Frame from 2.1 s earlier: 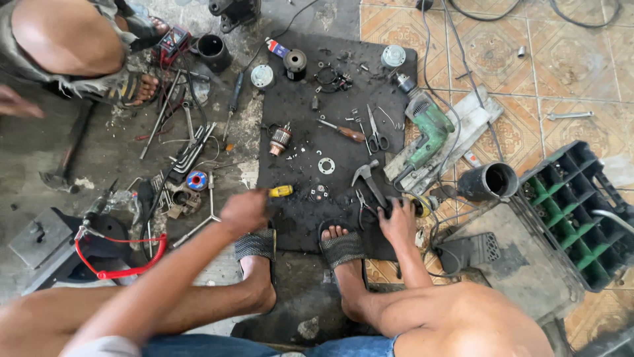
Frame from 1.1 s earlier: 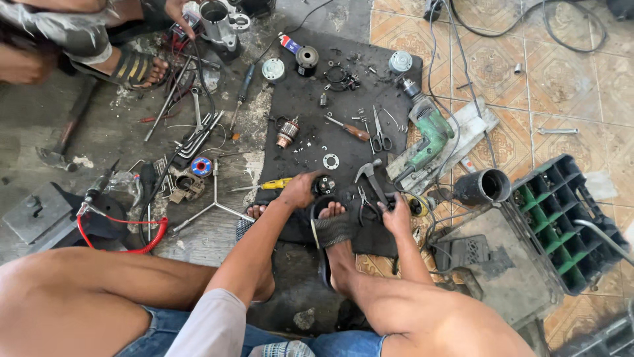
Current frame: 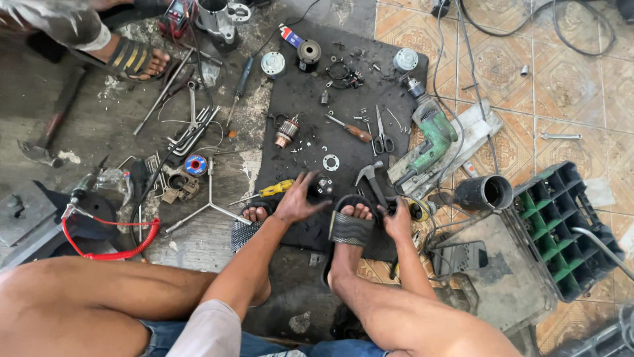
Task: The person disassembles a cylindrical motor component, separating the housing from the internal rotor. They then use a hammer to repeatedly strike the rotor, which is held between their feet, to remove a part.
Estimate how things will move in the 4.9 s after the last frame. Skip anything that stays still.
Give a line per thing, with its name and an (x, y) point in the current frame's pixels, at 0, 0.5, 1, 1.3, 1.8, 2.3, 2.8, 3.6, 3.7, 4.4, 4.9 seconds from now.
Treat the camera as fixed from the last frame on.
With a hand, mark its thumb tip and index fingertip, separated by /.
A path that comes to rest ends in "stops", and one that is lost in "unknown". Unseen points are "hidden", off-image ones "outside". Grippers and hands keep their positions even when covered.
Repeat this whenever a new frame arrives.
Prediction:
steel claw hammer with dark grip: (379, 193) (379, 193) (379, 193) (380, 196) (380, 194) (377, 186) (358, 172) (428, 222) (429, 218) (353, 167) (358, 140)
left hand: (331, 205)/(322, 171) (331, 194)/(327, 179) (325, 200)/(324, 180) (327, 199)/(325, 178) (320, 198)/(327, 176) (328, 202)/(331, 177) (320, 199)/(326, 177) (326, 197)/(323, 183) (326, 194)/(325, 183) (319, 191)/(316, 174) (319, 190)/(319, 178)
right hand: (377, 205)/(387, 199) (377, 204)/(388, 200) (379, 207)/(394, 201) (379, 207)/(396, 198) (376, 204)/(391, 200) (378, 191)/(377, 192) (359, 174)/(355, 171) (434, 208)/(430, 218) (372, 178)/(369, 185) (361, 165)/(360, 162) (364, 149)/(363, 149)

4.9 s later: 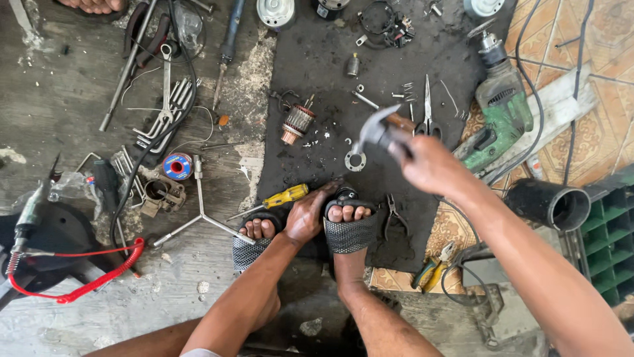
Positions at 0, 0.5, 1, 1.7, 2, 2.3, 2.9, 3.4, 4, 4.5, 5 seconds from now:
steel claw hammer with dark grip: (397, 147) (390, 158) (395, 148) (391, 124) (382, 129) (383, 130) (398, 157) (385, 181) (400, 166) (418, 142) (377, 172)
right hand: (406, 164)/(402, 157) (389, 179)/(386, 175) (401, 173)/(397, 171) (391, 172)/(388, 173) (385, 190)/(379, 189) (391, 174)/(383, 173) (397, 169)/(392, 165) (383, 182)/(377, 169) (413, 154)/(411, 144) (409, 157)/(405, 143) (382, 188)/(375, 184)

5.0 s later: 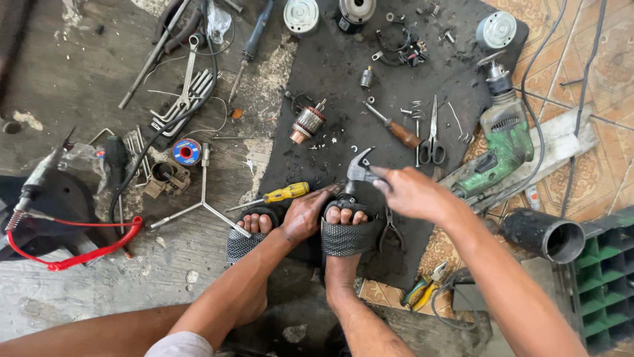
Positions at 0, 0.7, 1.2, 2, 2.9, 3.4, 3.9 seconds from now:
steel claw hammer with dark grip: (378, 179) (431, 168) (406, 174) (411, 187) (435, 164) (400, 189) (393, 181)
left hand: (336, 210)/(338, 195) (348, 224)/(344, 189) (348, 220)/(346, 185) (343, 216)/(347, 188) stops
right hand: (381, 195)/(375, 192) (431, 176)/(430, 157) (405, 173)/(405, 157) (411, 189)/(409, 173) (430, 170)/(434, 154) (396, 193)/(391, 183) (391, 192)/(382, 186)

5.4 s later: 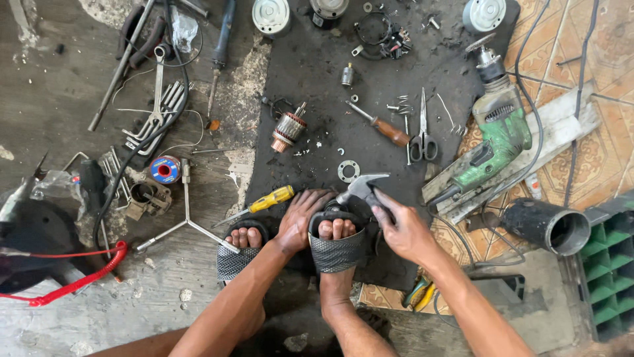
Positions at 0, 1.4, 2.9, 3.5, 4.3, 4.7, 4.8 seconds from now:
steel claw hammer with dark grip: (378, 206) (395, 150) (368, 196) (372, 197) (375, 205) (428, 194) (427, 202)
right hand: (374, 207)/(373, 192) (364, 197)/(360, 189) (369, 206)/(363, 193) (373, 213)/(367, 200) (375, 219)/(371, 204) (428, 199)/(426, 183) (427, 205)/(428, 189)

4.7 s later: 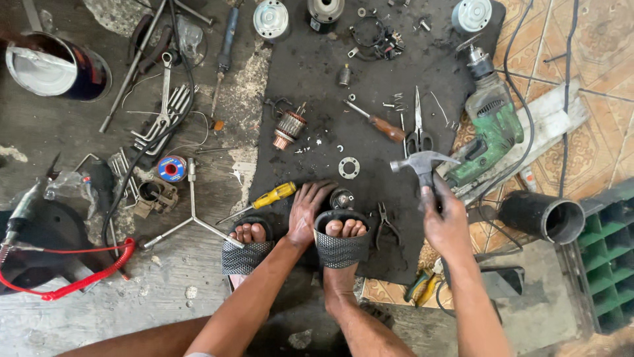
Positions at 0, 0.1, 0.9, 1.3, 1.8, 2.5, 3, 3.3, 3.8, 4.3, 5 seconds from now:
steel claw hammer with dark grip: (428, 186) (427, 193) (380, 186) (395, 191) (385, 196) (364, 202) (366, 197) (356, 201) (369, 188) (367, 187) (371, 200)
left hand: (339, 226)/(335, 187) (339, 218)/(335, 187) (335, 213)/(334, 188) stops
right hand: (428, 191)/(426, 176) (428, 196)/(428, 182) (377, 197)/(374, 172) (386, 197)/(393, 174) (383, 205)/(388, 183) (360, 212)/(361, 188) (359, 207)/(360, 183) (358, 213)/(355, 188) (363, 200)/(367, 177) (363, 200)/(365, 172) (367, 211)/(366, 189)

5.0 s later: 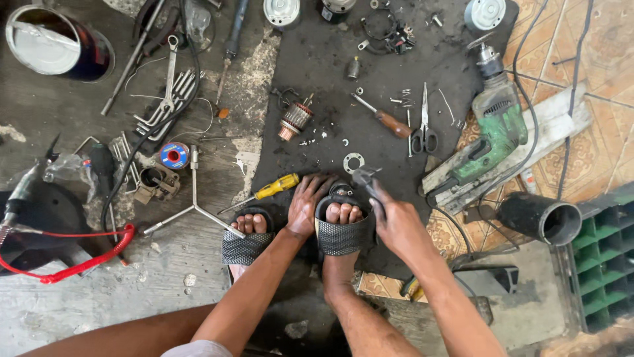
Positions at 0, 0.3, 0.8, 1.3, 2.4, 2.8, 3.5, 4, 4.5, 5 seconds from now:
steel claw hammer with dark grip: (375, 194) (380, 189) (377, 189) (383, 190) (381, 179) (368, 195) (386, 190) (371, 197) (366, 198) (376, 190)
right hand: (372, 206)/(370, 183) (375, 200)/(380, 176) (375, 204)/(379, 177) (380, 202)/(380, 177) (371, 204)/(367, 191) (364, 217)/(359, 200) (384, 213)/(379, 183) (366, 208)/(361, 189) (362, 221)/(359, 203) (369, 212)/(366, 199)

